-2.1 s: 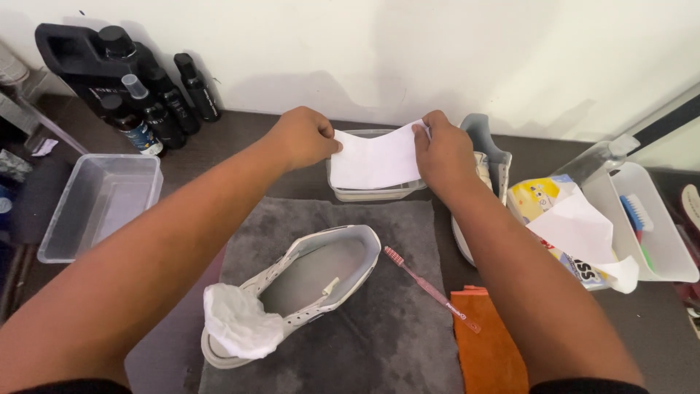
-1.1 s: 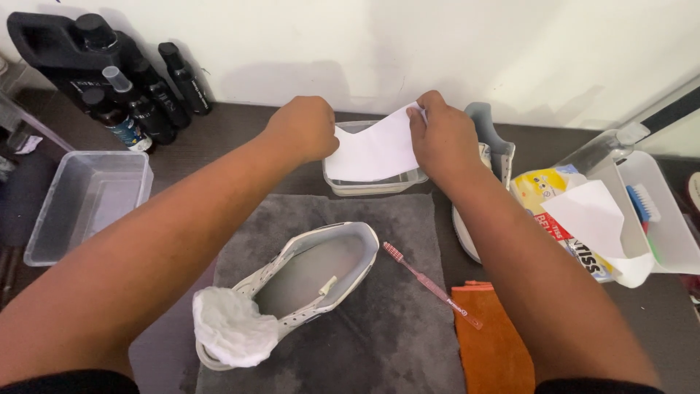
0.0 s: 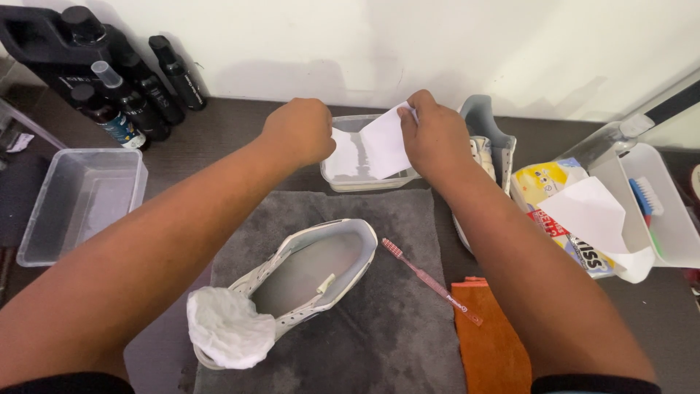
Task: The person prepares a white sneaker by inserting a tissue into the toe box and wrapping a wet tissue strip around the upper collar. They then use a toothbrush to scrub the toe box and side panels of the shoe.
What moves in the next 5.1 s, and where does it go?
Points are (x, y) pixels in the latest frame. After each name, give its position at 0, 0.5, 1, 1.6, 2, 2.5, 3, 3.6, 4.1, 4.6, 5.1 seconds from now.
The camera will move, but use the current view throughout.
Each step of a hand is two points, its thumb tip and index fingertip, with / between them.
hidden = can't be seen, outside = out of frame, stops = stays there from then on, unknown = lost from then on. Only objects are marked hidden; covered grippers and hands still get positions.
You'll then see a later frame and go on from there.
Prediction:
folded white tissue strip: (370, 151) (368, 151) (367, 151) (364, 150) (361, 150) (359, 150) (360, 143) (366, 130) (374, 122) stops
left hand: (322, 140)/(321, 141) (322, 138)/(318, 139) (316, 132)/(318, 137) (321, 129)/(312, 129) (320, 126)/(309, 125) (322, 124)/(314, 124) (321, 119)/(312, 124) (312, 123)/(303, 130) (322, 118)/(306, 127) (322, 122)/(306, 131) (326, 94)/(309, 103)
right hand: (406, 110)/(413, 109) (404, 112)/(410, 111) (403, 121)/(409, 116) (395, 128)/(404, 129) (392, 131)/(400, 134) (393, 132)/(399, 142) (398, 125)/(405, 133) (423, 112)/(423, 117) (435, 104)/(435, 111) (442, 103)/(443, 109) (439, 113)/(440, 120)

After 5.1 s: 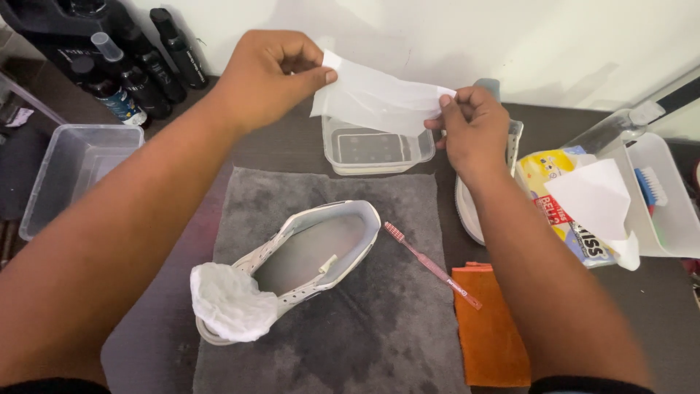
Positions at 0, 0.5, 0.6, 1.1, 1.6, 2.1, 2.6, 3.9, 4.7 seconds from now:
folded white tissue strip: (383, 100) (384, 94) (383, 93) (384, 90) (381, 86) (382, 81) (383, 82) (362, 316) (348, 304)
left hand: (332, 74)/(314, 82) (339, 63)/(323, 70) (339, 61)/(323, 67) (341, 52)/(328, 55) (347, 38)/(333, 46) (348, 33)/(336, 37) (331, 43)/(315, 54) outside (294, 375)/(285, 375)
right hand: (446, 97)/(447, 105) (447, 103)/(447, 111) (447, 103)/(449, 111) (444, 103)/(443, 113) (441, 104)/(438, 111) (440, 100)/(438, 109) (453, 92)/(453, 97) (446, 251)/(438, 246) (421, 242)/(411, 241)

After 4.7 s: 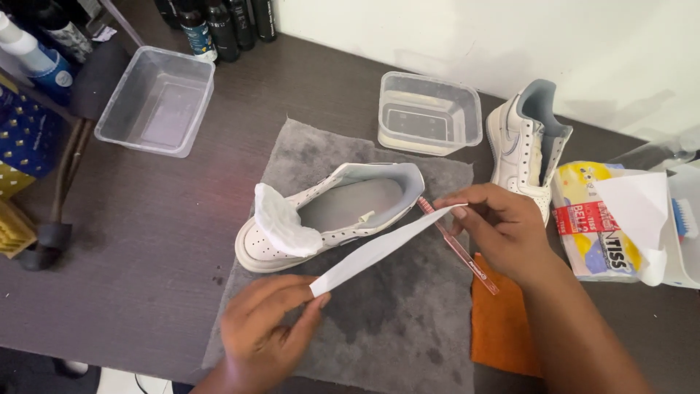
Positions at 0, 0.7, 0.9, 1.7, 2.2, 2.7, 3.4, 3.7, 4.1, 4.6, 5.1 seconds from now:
folded white tissue strip: (382, 247) (388, 269) (382, 258) (370, 234) (365, 232) (361, 228) stops
left hand: (325, 295)/(317, 294) (335, 313)/(326, 312) (331, 305)/(319, 303) (319, 285)/(312, 284) (312, 285)/(304, 282) (306, 281)/(301, 276) (306, 282)/(301, 280) (307, 282)/(304, 283) (305, 279)/(303, 280) stops
right hand: (457, 209)/(448, 205) (461, 232)/(451, 226) (452, 220)/(441, 218) (438, 193)/(431, 185) (436, 188)/(430, 185) (429, 183)/(423, 178) (420, 183)/(420, 168) (419, 180)/(427, 179) (436, 189)/(429, 170) (407, 209)/(404, 187) (426, 213)/(419, 185)

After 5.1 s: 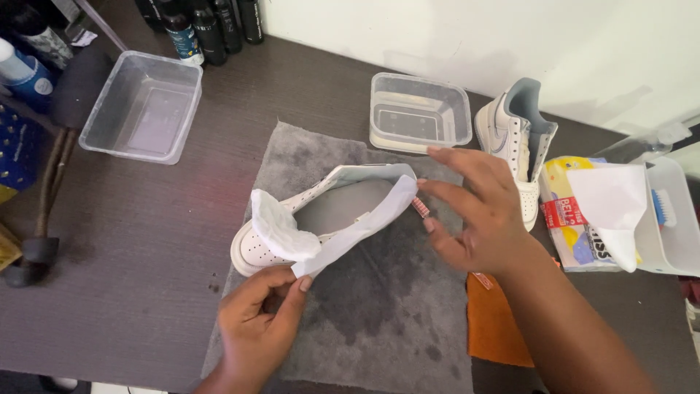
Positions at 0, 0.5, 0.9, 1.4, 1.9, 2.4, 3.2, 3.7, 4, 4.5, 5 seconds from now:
folded white tissue strip: (359, 230) (362, 228) (358, 228) (359, 230) (359, 229) (361, 227) (365, 222) stops
crumpled white tissue wad: (281, 229) (281, 229) (281, 229) (281, 229) (281, 229) (281, 229) (281, 229) (281, 229) (281, 229) (282, 216) (273, 211)
left hand: (305, 282)/(303, 284) (304, 278)/(302, 276) (300, 276)/(299, 273) (299, 276)/(296, 271) (293, 270)/(293, 270) (289, 257)/(290, 252) (289, 252)/(277, 255) (277, 253)/(249, 224) (278, 236)/(278, 228) (270, 218)/(266, 206) (260, 215)/(253, 203)
right hand: (426, 216)/(419, 188) (391, 269)/(432, 217) (376, 248)/(416, 193) (399, 252)/(439, 205) (344, 296)/(338, 277) (322, 290)/(314, 262) (312, 282)/(308, 254) (308, 293)/(305, 253) (304, 296)/(297, 249) (299, 296)/(294, 246) (298, 295)/(298, 241)

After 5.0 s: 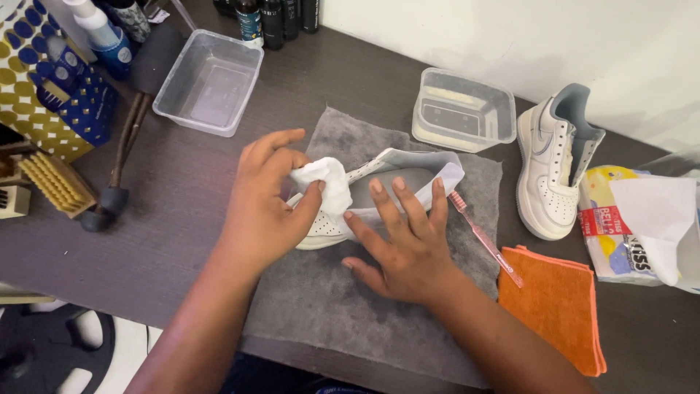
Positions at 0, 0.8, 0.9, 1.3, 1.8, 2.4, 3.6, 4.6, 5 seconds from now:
folded white tissue strip: (411, 199) (390, 207) (392, 208) (398, 215) (401, 218) stops
pink toothbrush: (486, 240) (486, 240) (486, 240) (486, 240) (482, 227) (482, 228) (449, 274) (441, 265) (433, 278)
left hand: (315, 184)/(311, 172) (345, 221)/(285, 162) (345, 219)/(283, 160) (349, 220)/(274, 158) (337, 248)/(277, 202) (340, 283)/(300, 269) (360, 252)/(361, 245) (357, 249)/(361, 253) (361, 260)/(359, 254)
right hand: (342, 264)/(346, 214) (339, 251)/(356, 213) (341, 250)/(359, 212) (453, 217)/(461, 193) (480, 231)/(487, 226) (485, 235)/(491, 232) (458, 292)/(453, 277) (455, 282)/(448, 259) (443, 288)/(439, 267)

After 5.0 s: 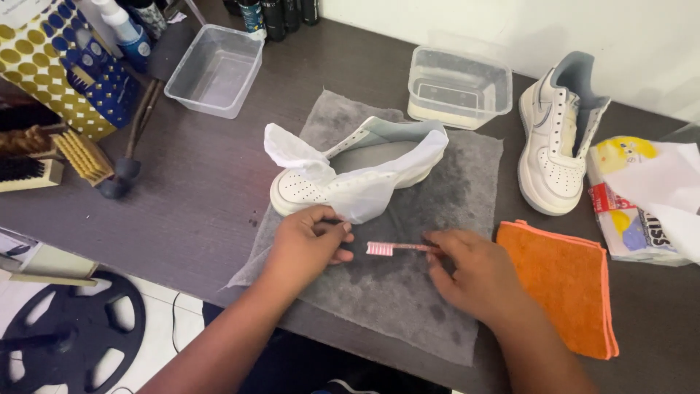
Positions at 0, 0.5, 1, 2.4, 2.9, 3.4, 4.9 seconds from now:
pink toothbrush: (422, 248) (420, 237) (426, 214) (410, 199) (417, 200) (426, 189) (409, 214)
left hand: (347, 226)/(347, 222) (343, 229)/(342, 228) (338, 224)/(334, 227) (344, 229)/(340, 224) (337, 230)/(333, 227) (330, 226)/(330, 222) (328, 224)/(328, 221)
right hand: (432, 258)/(428, 236) (434, 247)/(427, 232) (438, 215)/(435, 207) (417, 200)/(413, 191) (427, 198)/(425, 192) (436, 187)/(433, 180) (416, 212)/(415, 205)

